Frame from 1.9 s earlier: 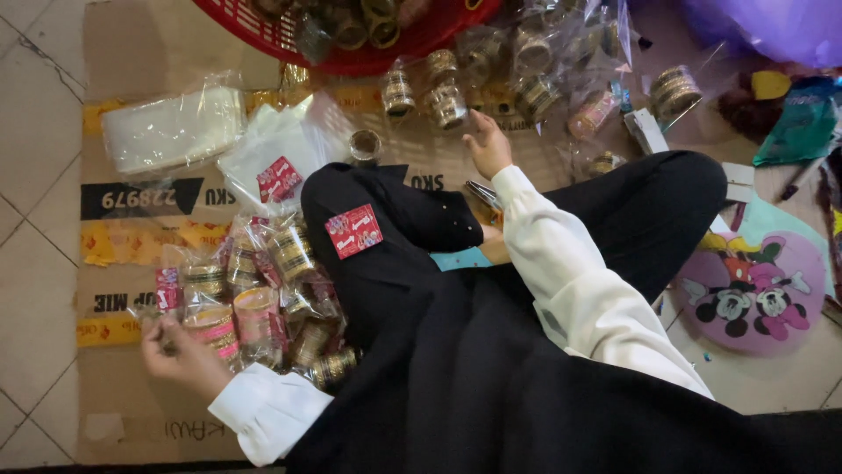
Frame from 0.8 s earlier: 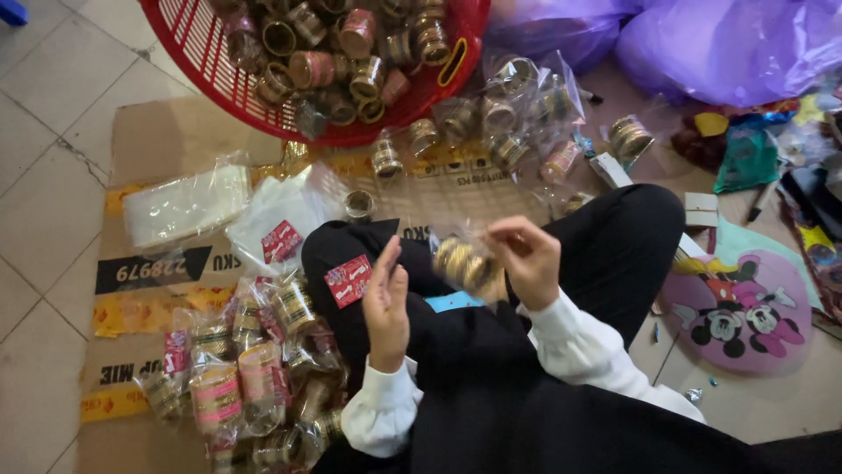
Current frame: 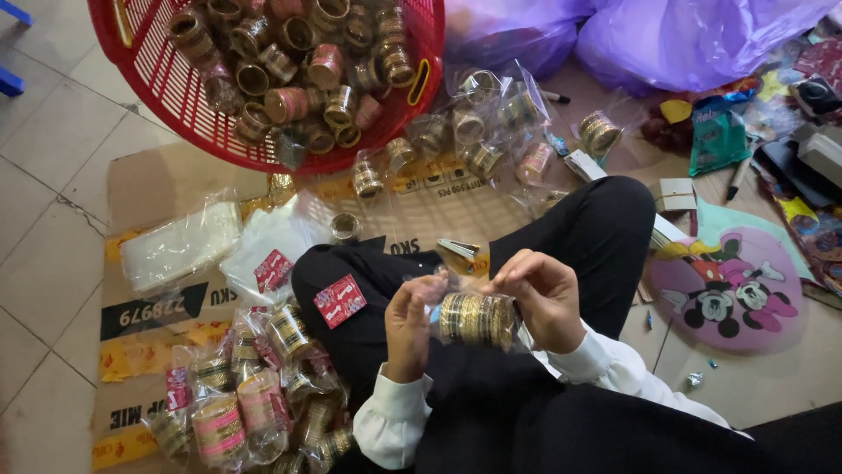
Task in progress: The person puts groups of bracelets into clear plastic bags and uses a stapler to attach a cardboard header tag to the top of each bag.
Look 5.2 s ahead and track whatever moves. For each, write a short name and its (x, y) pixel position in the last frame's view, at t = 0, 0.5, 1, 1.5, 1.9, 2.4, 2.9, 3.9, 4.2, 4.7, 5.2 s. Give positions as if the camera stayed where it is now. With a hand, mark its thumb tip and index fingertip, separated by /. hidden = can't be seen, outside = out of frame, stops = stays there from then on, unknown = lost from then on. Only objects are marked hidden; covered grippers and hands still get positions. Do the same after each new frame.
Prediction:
clear bag of gold bracelets: (474, 320) (471, 299) (469, 298) (476, 295) (468, 306) (465, 260) (452, 255) (468, 287) (482, 306) (502, 327) (505, 323)
left hand: (415, 292)/(430, 294) (425, 297)/(414, 305) (429, 299)/(408, 314) (450, 295)/(445, 292) (449, 292)/(445, 294) (446, 235)/(442, 235) (427, 232)/(426, 234) (457, 257)/(450, 256) (472, 275)/(466, 275) (449, 279)/(468, 275) (449, 290)/(469, 295)
right hand: (504, 278)/(510, 282) (513, 253)/(511, 239) (520, 244)/(512, 247) (511, 249)/(507, 254) (468, 273)/(474, 275) (526, 212)/(506, 197) (495, 234)/(494, 230) (516, 248)/(504, 222) (519, 249)/(500, 252) (556, 262)/(527, 258) (561, 282)/(535, 284)

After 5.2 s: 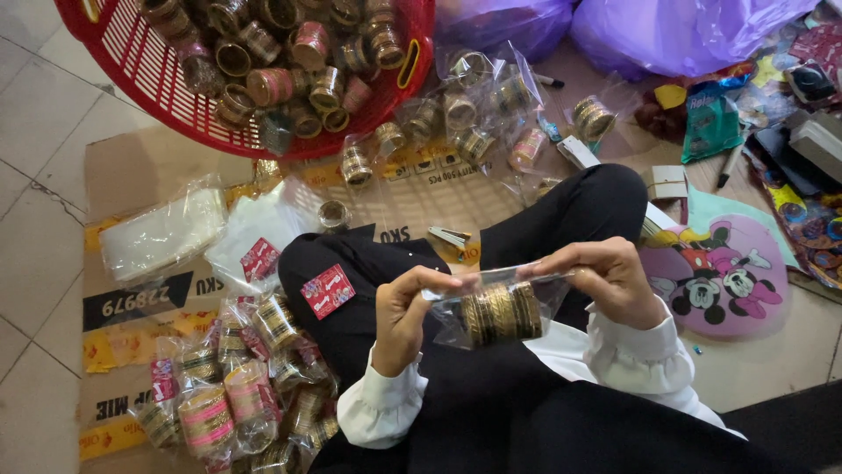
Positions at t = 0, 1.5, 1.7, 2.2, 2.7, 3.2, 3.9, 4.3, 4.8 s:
left hand: (443, 280)/(463, 285) (458, 287)/(439, 298) (464, 287)/(451, 300) (484, 290)/(487, 282) (470, 291)/(471, 284) (458, 289)/(459, 282) (487, 299)/(488, 292) (493, 296)/(496, 293) (498, 297)/(499, 294)
right hand: (557, 272)/(531, 274) (538, 280)/(522, 281) (514, 290)/(504, 262) (514, 285)/(507, 277) (514, 289)/(512, 276) (522, 290)/(514, 262) (516, 302)/(506, 287) (514, 304)/(510, 284) (521, 306)/(518, 287)

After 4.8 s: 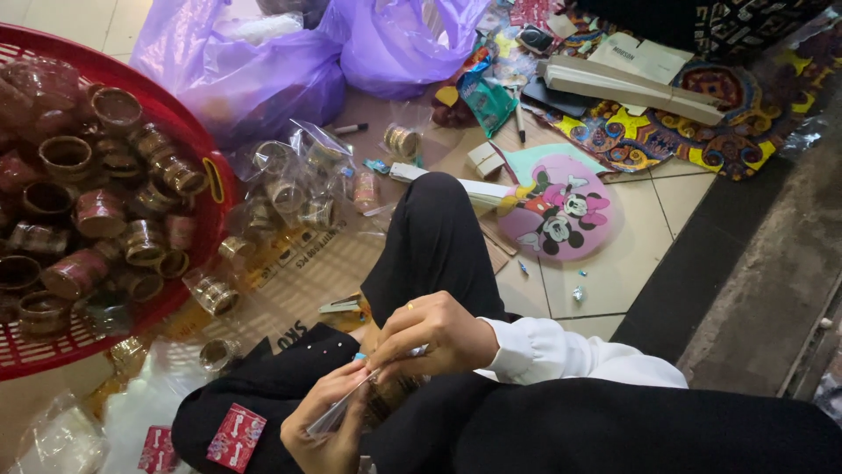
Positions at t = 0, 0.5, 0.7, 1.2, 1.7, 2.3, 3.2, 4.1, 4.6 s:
left hand: (368, 381)/(368, 379) (376, 378)/(373, 375) (379, 377)/(376, 373) stops
right hand: (381, 385)/(370, 370) (385, 376)/(378, 365) (389, 375)/(378, 365) stops

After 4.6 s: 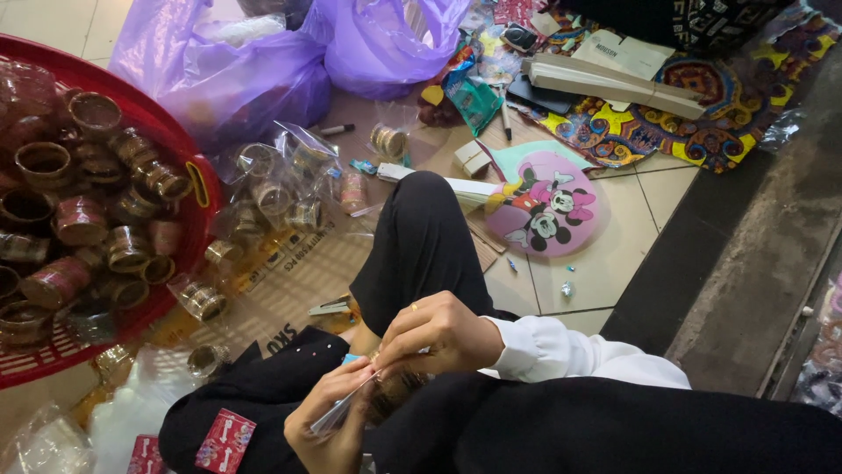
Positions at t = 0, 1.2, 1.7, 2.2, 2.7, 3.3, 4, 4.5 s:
clear bag of gold bracelets: (387, 391) (354, 426) (370, 431) (377, 435) (377, 433) (377, 433) (380, 433) (355, 439)
red cardboard header tag: (225, 441) (225, 441) (228, 452) outside outside outside (228, 473) (284, 383)
left hand: (376, 379)/(372, 376) (313, 471)/(322, 447) outside/(340, 453) outside/(343, 456) outside/(345, 448) (347, 470)/(346, 449) (345, 470)/(352, 449) (325, 446)/(326, 445)
right hand: (384, 377)/(375, 369) (270, 404)/(256, 408) (253, 467)/outside outside (225, 467)/(214, 468) (240, 458)/(236, 462) (231, 461)/(216, 467) (314, 365)/(306, 364)

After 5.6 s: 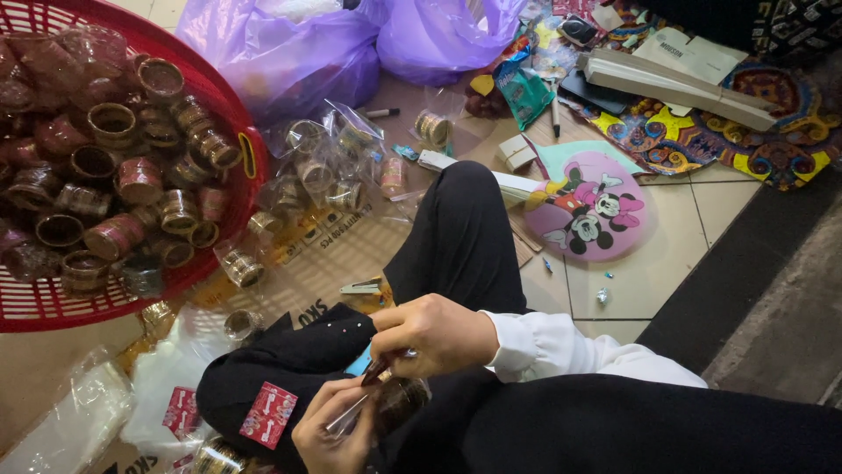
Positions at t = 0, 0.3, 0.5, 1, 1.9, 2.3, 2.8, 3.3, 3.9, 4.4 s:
red cardboard header tag: (376, 369) (378, 363) (372, 377) (376, 377) (371, 366) (366, 368) (365, 376) (364, 373) stops
left hand: (382, 387)/(380, 385) (374, 393)/(370, 395) (373, 391)/(371, 385) (384, 389)/(379, 379) (376, 384)/(372, 384) (377, 388)/(373, 389) (382, 389)/(379, 383) (375, 387)/(373, 382) (367, 379)/(362, 377) (368, 378)/(364, 378)
right hand: (393, 358)/(381, 366) (391, 356)/(386, 354) (376, 378)/(392, 364) (381, 372)/(381, 375) (378, 365)/(363, 357) (376, 352)/(348, 348) (385, 376)/(366, 369) (381, 374)/(380, 365) (377, 374)/(364, 362) (373, 365)/(358, 357)

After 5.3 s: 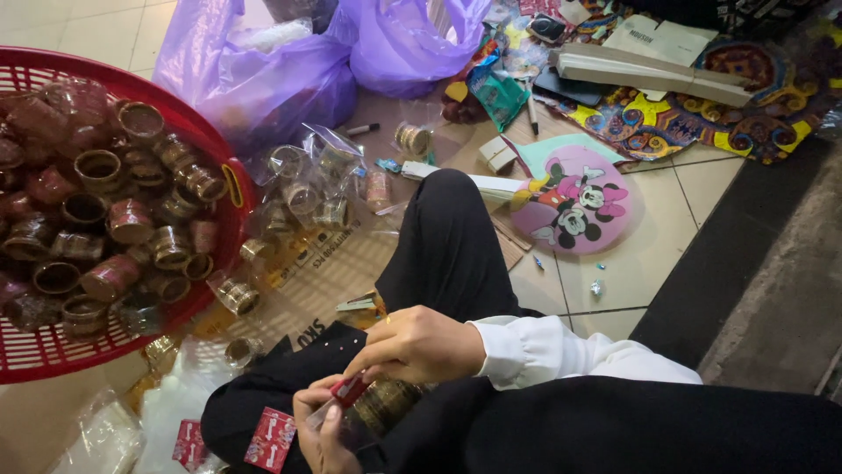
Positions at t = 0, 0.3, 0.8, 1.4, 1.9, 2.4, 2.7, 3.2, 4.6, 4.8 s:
clear bag of gold bracelets: (383, 402) (384, 389) (376, 337) (342, 343) (344, 364) (342, 376) (352, 373) (365, 375) (382, 368) (383, 370)
red cardboard header tag: (350, 388) (350, 375) (347, 310) (311, 322) (314, 346) (313, 361) (333, 351) (348, 354) (362, 343) (361, 344)
metal stapler with yellow trim: (357, 304) (357, 304) hidden hidden (347, 309) (341, 257) (352, 279) (366, 306) (383, 312) (377, 313)
left hand: (335, 405)/(333, 399) (354, 377)/(348, 383) (348, 314)/(340, 321) (308, 338)/(301, 345) (308, 358)/(302, 366) (304, 376)/(301, 388) (324, 366)/(321, 374) (343, 361)/(342, 366) (355, 355)/(350, 346) (354, 352)/(353, 347)
right hand: (365, 378)/(348, 375) (367, 368)/(347, 362) (369, 307)/(353, 291) (343, 230)/(332, 232) (353, 300)/(351, 296) (336, 263)/(339, 265) (351, 301)/(338, 279) (365, 340)/(349, 306) (376, 345)/(382, 324) (373, 350)/(368, 321)

